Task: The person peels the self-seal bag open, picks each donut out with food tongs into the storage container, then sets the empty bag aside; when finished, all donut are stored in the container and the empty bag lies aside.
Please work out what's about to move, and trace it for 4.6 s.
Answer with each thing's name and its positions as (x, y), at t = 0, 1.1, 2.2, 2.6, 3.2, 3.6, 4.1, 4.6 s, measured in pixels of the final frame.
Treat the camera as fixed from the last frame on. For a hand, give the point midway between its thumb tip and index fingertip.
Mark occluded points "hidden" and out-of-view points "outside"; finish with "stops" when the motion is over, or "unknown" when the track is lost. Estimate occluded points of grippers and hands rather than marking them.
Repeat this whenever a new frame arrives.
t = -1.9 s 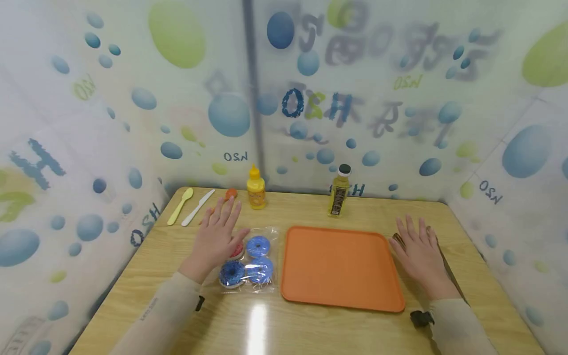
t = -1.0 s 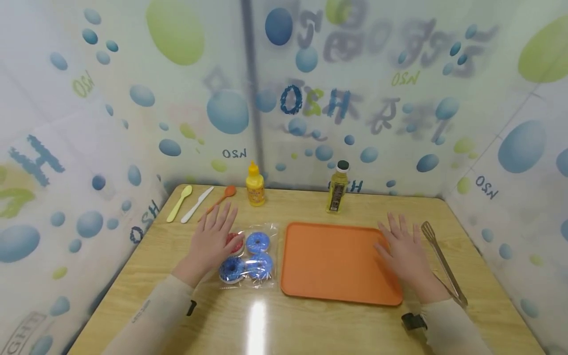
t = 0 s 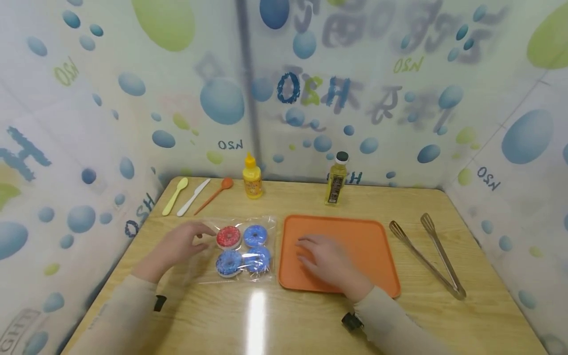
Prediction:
left hand: (206, 240) (205, 253) stops
right hand: (291, 251) (259, 275) (258, 278) (259, 276) (262, 275) (266, 271) (273, 271) (269, 258)

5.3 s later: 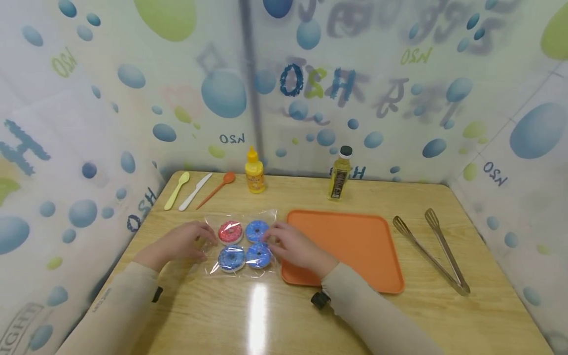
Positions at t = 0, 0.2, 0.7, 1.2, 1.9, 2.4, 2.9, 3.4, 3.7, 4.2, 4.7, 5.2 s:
right hand: (260, 245) (255, 244) (259, 247) (264, 246) (272, 248) (276, 248) (274, 238) (264, 233) (264, 236) (267, 236) (274, 234) (284, 234)

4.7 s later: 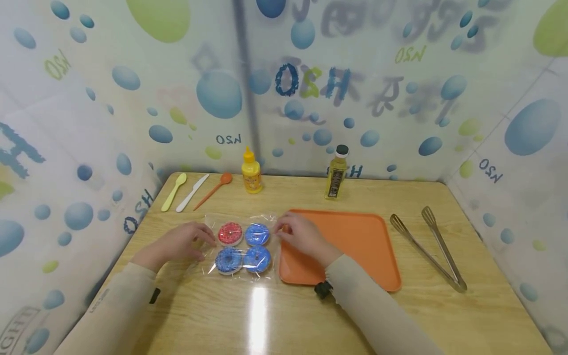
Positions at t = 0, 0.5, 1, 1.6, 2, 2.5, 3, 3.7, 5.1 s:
clear plastic self-seal bag: (241, 247) (242, 245) (246, 243) (249, 242) stops
left hand: (205, 253) (205, 252) (207, 251) (211, 248) (211, 244) (234, 233) (253, 236) stops
right hand: (271, 234) (281, 234) (291, 235) (288, 233) (281, 244) stops

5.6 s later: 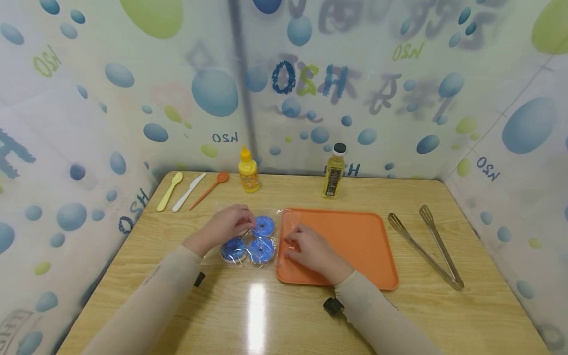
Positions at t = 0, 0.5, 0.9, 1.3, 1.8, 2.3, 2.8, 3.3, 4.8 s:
right hand: (280, 247) (280, 247) (273, 239) (272, 238) (270, 239) (274, 230) (273, 235) (271, 236) (316, 238)

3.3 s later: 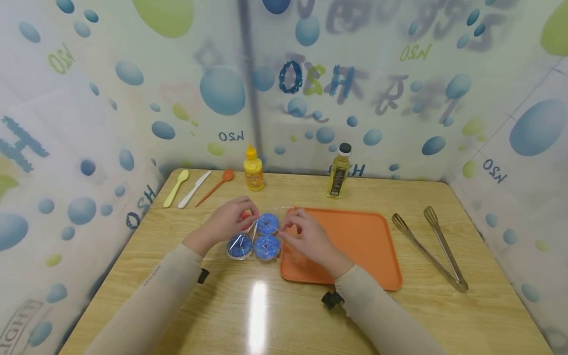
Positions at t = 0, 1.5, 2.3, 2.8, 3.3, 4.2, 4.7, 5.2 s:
metal food tongs: (436, 249) (436, 249) (436, 249) (436, 249) (434, 247) (414, 241) (363, 242) (329, 242)
right hand: (276, 234) (320, 237) (410, 238) (432, 246) (434, 251) (413, 247) (366, 249) (332, 248)

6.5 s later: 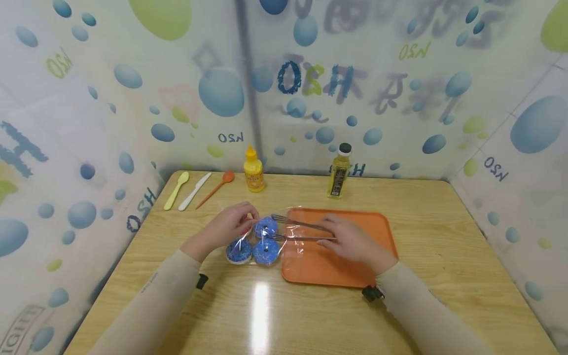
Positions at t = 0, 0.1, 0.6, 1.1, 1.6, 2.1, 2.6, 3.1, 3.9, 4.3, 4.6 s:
blue frosted donut: (265, 229) (266, 229) (281, 225) (311, 228) (348, 224) (360, 226) stops
metal food tongs: (308, 231) (308, 231) (326, 233) (355, 240) (393, 241) (408, 244) (406, 243) (380, 244) (333, 246) (323, 248) (321, 243)
right hand: (310, 235) (311, 235) (328, 238) (361, 245) (398, 249) (413, 253) (411, 251) (385, 250) (341, 251) (326, 250) (325, 245)

